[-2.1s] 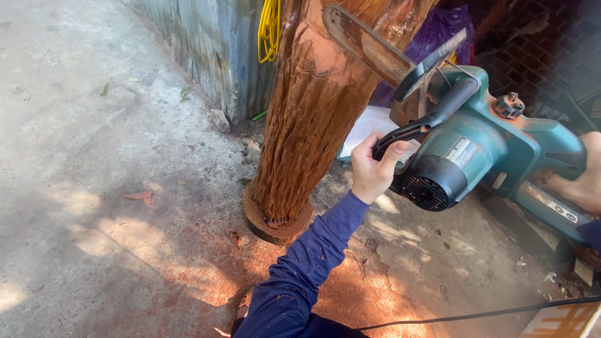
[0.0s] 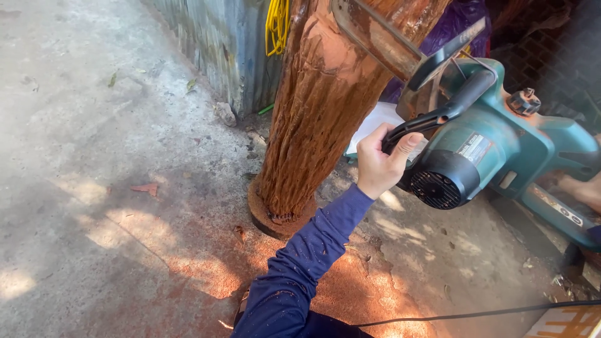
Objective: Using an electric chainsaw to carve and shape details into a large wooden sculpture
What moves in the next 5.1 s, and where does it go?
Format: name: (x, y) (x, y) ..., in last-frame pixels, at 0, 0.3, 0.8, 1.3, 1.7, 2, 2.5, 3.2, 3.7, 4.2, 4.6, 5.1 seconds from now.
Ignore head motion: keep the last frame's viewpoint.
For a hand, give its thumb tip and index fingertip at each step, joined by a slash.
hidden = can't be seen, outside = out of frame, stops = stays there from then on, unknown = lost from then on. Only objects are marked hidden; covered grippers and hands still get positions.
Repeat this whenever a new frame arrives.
teal electric chainsaw: (481, 127) (479, 126) (482, 130) (483, 130) (482, 126) (481, 124) (477, 122) (427, 199) (317, 232) (300, 216) (300, 218) (281, 209)
left hand: (417, 136)/(403, 145) (416, 137)/(402, 148) (419, 142)/(406, 150) (421, 142)/(406, 148) (418, 138)/(404, 146) (416, 134)/(405, 144) (415, 132)/(409, 137) (359, 202)/(347, 207) (264, 200)/(251, 206) (254, 181)/(239, 188) (255, 179)/(238, 187) (242, 168)/(223, 174)
right hand: (546, 172)/(571, 148) (544, 170)/(560, 162) (544, 178)/(583, 153) (548, 178)/(583, 156) (544, 176)/(587, 150) (554, 173)/(589, 146) (547, 172)/(586, 138) (498, 261)/(530, 240) (382, 309)/(358, 283) (350, 274)/(321, 287) (347, 278)/(312, 289) (314, 269)/(284, 267)

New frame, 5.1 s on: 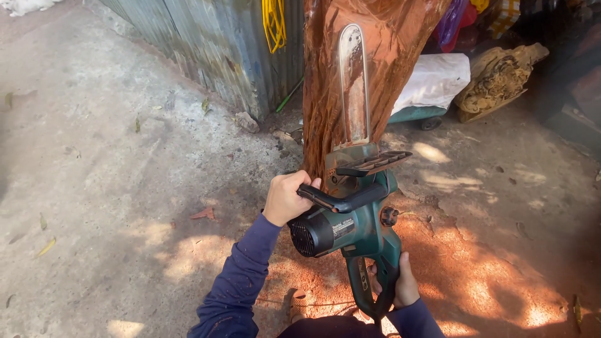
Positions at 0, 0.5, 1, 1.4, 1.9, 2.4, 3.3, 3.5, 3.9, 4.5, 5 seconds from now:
teal electric chainsaw: (360, 207) (354, 200) (351, 200) (349, 199) (349, 196) (349, 199) stops
left hand: (318, 181)/(302, 192) (310, 171)/(296, 184) (304, 170)/(293, 184) (301, 169)/(286, 184) (301, 167)/(288, 181) (304, 170)/(292, 184) (309, 173)/(295, 188) stops
right hand: (405, 252)/(372, 257) (396, 247)/(365, 260) (391, 244)/(369, 239) (390, 243)/(368, 238) (387, 238)/(366, 251) (389, 239)/(364, 251) (397, 238)/(375, 252) stops

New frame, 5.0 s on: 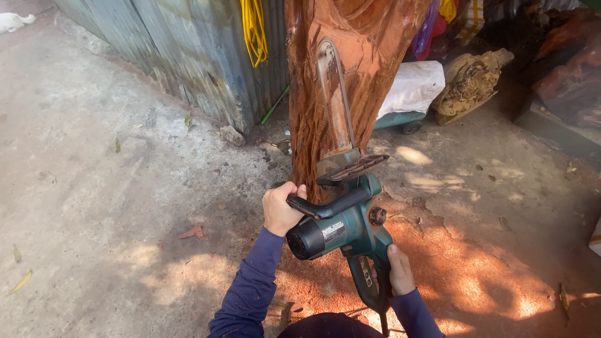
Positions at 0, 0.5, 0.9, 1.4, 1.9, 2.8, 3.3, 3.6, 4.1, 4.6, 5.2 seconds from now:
teal electric chainsaw: (349, 209) (330, 207) (310, 206) (278, 202) (283, 202) (281, 199) (279, 197) (279, 197) (277, 194) (273, 193) (272, 191)
left hand: (302, 187)/(291, 202) (287, 177)/(271, 191) (269, 174)/(256, 187) (245, 162)/(229, 170) (251, 165)/(238, 173) (251, 164)/(239, 172) (252, 161)/(240, 169) (250, 160)/(239, 168) (248, 157)/(237, 165) (243, 155)/(232, 161) (242, 153)/(232, 160)
right hand: (391, 244)/(372, 258) (368, 249)/(346, 259) (343, 249)/(320, 269) (305, 245)/(284, 249) (305, 247)/(292, 245) (302, 241)/(290, 238) (299, 237)/(288, 232) (300, 238)/(291, 232) (296, 235)/(284, 234) (291, 235)/(283, 230) (291, 230)/(281, 231)

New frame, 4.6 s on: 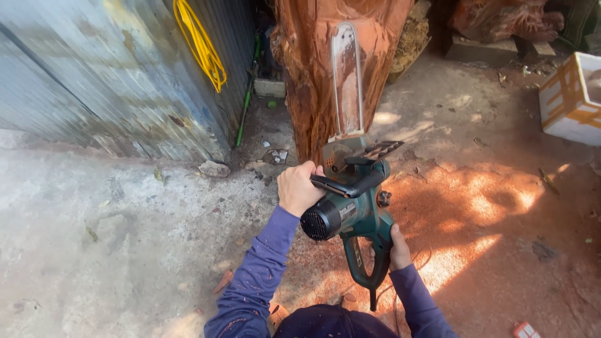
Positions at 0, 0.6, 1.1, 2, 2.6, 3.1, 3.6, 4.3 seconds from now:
teal electric chainsaw: (357, 193) (357, 192) (358, 191) (355, 193) (341, 191) (327, 192) stops
left hand: (321, 170)/(310, 181) (319, 169)/(309, 180) (318, 169)/(309, 180) (309, 163)/(295, 178) (296, 157)/(282, 173) (286, 155)/(269, 169) (282, 155)/(265, 168) (286, 156)/(271, 172)
right hand: (388, 225)/(370, 225) (389, 220)/(372, 226) (398, 219)/(377, 235) (397, 225)/(375, 242) (384, 229)/(366, 243) (366, 231)/(353, 243) (363, 232)/(347, 245) (368, 236)/(357, 230)

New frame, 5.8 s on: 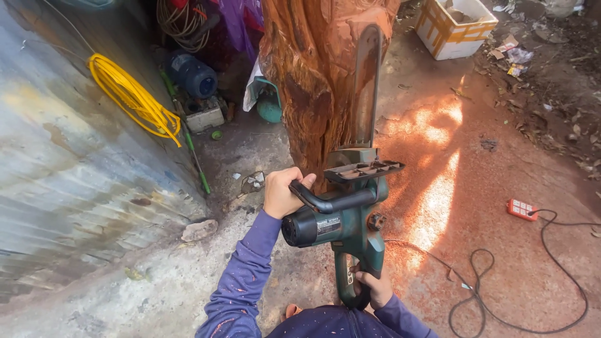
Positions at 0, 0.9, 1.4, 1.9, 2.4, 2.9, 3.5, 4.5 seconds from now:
teal electric chainsaw: (349, 208) (335, 201) (329, 197) (331, 199) (334, 197) (331, 199) (331, 195) (331, 190)
left hand: (313, 176)/(297, 188) (299, 168)/(283, 182) (291, 163)/(277, 176) (293, 167)/(279, 181) (297, 165)/(284, 177) (296, 170)/(283, 180) (295, 164)/(282, 175) (294, 159)/(281, 171)
right hand: (357, 275)/(355, 272) (341, 267)/(337, 267) (335, 264)/(333, 265) (337, 266)/(337, 268) (339, 262)/(336, 264) (335, 265)/(331, 266) (335, 260)/(331, 260) (336, 257)/(332, 255)

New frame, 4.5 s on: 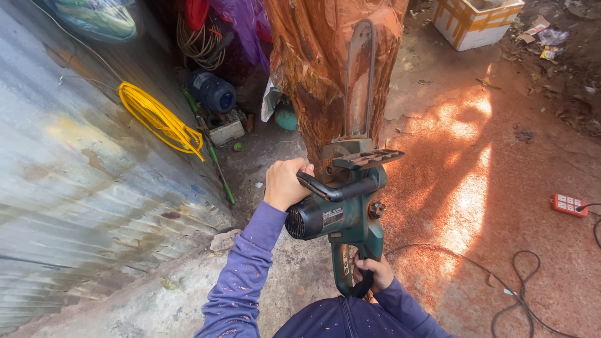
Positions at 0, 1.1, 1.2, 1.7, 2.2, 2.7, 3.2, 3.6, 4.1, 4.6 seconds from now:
teal electric chainsaw: (349, 197) (347, 200) (348, 198) (344, 202) (345, 201) (344, 201) (344, 200) (344, 200) (342, 201) (338, 204)
left hand: (309, 168)/(297, 181) (307, 172)/(294, 183) (307, 171)/(294, 182) (304, 174)/(293, 186) (306, 173)/(295, 184) (303, 173)/(292, 184) (303, 173)/(292, 185) (303, 173)/(290, 184) (302, 173)/(289, 185) (297, 175)/(285, 189)
right hand: (359, 265)/(355, 263) (358, 267)/(356, 268) (358, 266)/(356, 264) (355, 270)/(352, 271) (357, 268)/(354, 266) (355, 267)/(353, 265) (354, 267)/(354, 266) (354, 267)/(353, 265) (352, 268)/(352, 267) (348, 271)/(347, 270)

